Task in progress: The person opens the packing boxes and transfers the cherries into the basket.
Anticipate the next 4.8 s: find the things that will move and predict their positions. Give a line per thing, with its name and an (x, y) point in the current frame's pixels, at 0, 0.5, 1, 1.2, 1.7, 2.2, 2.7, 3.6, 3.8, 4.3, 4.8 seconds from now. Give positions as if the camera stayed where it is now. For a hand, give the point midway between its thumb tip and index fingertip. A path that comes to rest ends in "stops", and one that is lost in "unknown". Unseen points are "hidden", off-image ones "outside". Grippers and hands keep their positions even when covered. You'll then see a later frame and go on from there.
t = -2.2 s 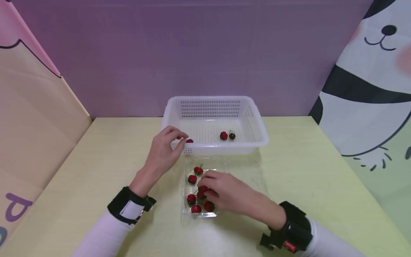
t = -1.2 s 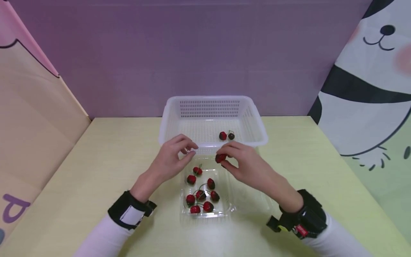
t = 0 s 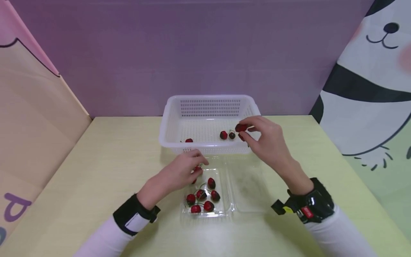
pair of red cherries: (241, 131) (246, 126) (247, 126) (248, 128) (249, 129) (249, 127) (233, 142) stops
pair of red cherries: (195, 176) (197, 176) (198, 177) (198, 177) (197, 178) (200, 176) (200, 176) (199, 175) (199, 174) (199, 170) (199, 165)
left hand: (206, 169) (207, 170) (206, 169) (206, 169) (205, 171) (205, 170) (204, 170) (204, 169) (204, 168) (202, 164) (201, 158)
right hand: (241, 129) (246, 125) (248, 125) (248, 127) (249, 128) (252, 125) (253, 126) (252, 128) (250, 129) (243, 136) (234, 145)

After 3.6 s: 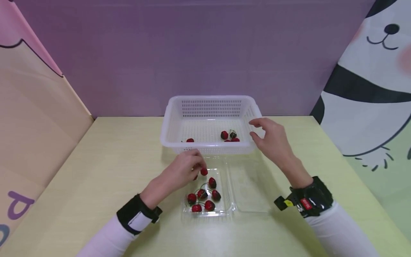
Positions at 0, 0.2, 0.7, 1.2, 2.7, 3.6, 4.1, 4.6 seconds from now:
pair of red cherries: (200, 174) (200, 174) (200, 170) (200, 164) (201, 152) (196, 145) (192, 141) (187, 135)
left hand: (204, 169) (205, 168) (203, 164) (202, 158) (202, 146) (196, 139) (191, 134) (185, 128)
right hand: (252, 128) (251, 129) (244, 136) (234, 145) (205, 192) stops

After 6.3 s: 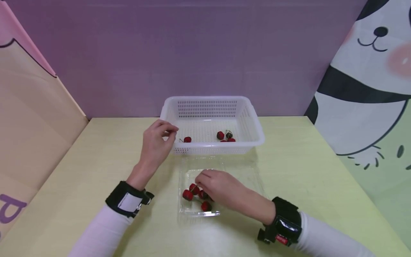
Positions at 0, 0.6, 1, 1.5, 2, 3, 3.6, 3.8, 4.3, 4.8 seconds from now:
pair of red cherries: (191, 192) (191, 187) (193, 182) (200, 171) (208, 159) (224, 138) (234, 131) (235, 131) (238, 133) (241, 136)
left hand: (177, 131) (177, 132) (178, 133) (179, 135) (184, 139) (197, 152) (204, 161) (207, 164) (212, 174) (215, 181)
right hand: (199, 184) (200, 180) (202, 176) (210, 166) (219, 154) (236, 133) (246, 126) (247, 126) (249, 127) (249, 130)

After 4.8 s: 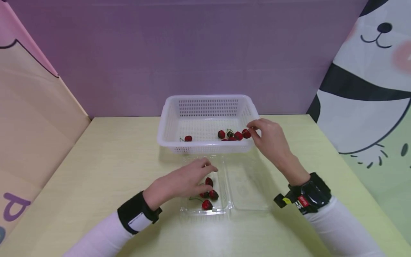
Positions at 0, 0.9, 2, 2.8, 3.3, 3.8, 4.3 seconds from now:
pair of dark red cherries: (211, 189) (211, 189) (211, 189) (209, 190) (208, 190) (207, 185) (206, 180)
left hand: (216, 180) (217, 185) (213, 190) (211, 188) (212, 187) (210, 179) (209, 175)

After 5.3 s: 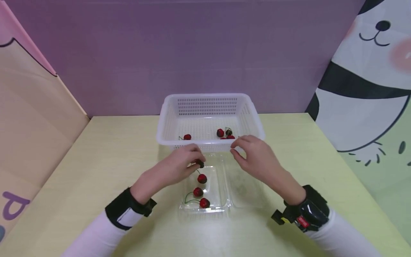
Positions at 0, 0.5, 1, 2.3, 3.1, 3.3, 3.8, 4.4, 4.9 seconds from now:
pair of dark red cherries: (201, 171) (201, 168) (198, 166) (201, 156) (198, 148) (197, 146) (193, 142) (190, 138) (185, 132)
left hand: (203, 165) (203, 162) (201, 159) (202, 150) (197, 140) (196, 139) (192, 134) (188, 131) (183, 125)
right hand: (233, 151) (227, 161) (220, 173) (208, 194) (206, 201) (206, 202) (207, 207) (205, 205) (206, 202)

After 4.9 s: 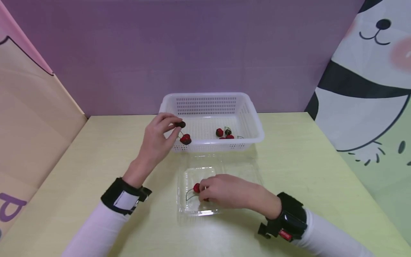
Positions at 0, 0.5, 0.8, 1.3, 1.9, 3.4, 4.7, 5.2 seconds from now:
pair of dark red cherries: (184, 132) (181, 130) (179, 129) (177, 129) (174, 131) (182, 137) stops
pair of red cherries: (201, 193) (202, 192) (203, 191) (205, 188) (206, 186) (211, 174) (230, 142) (237, 131)
left hand: (182, 125) (178, 122) (176, 122) (175, 122) (173, 125) (170, 127) (161, 129) (160, 131)
right hand: (206, 202) (207, 200) (207, 198) (210, 195) (210, 191) (216, 181) (234, 147) (240, 136)

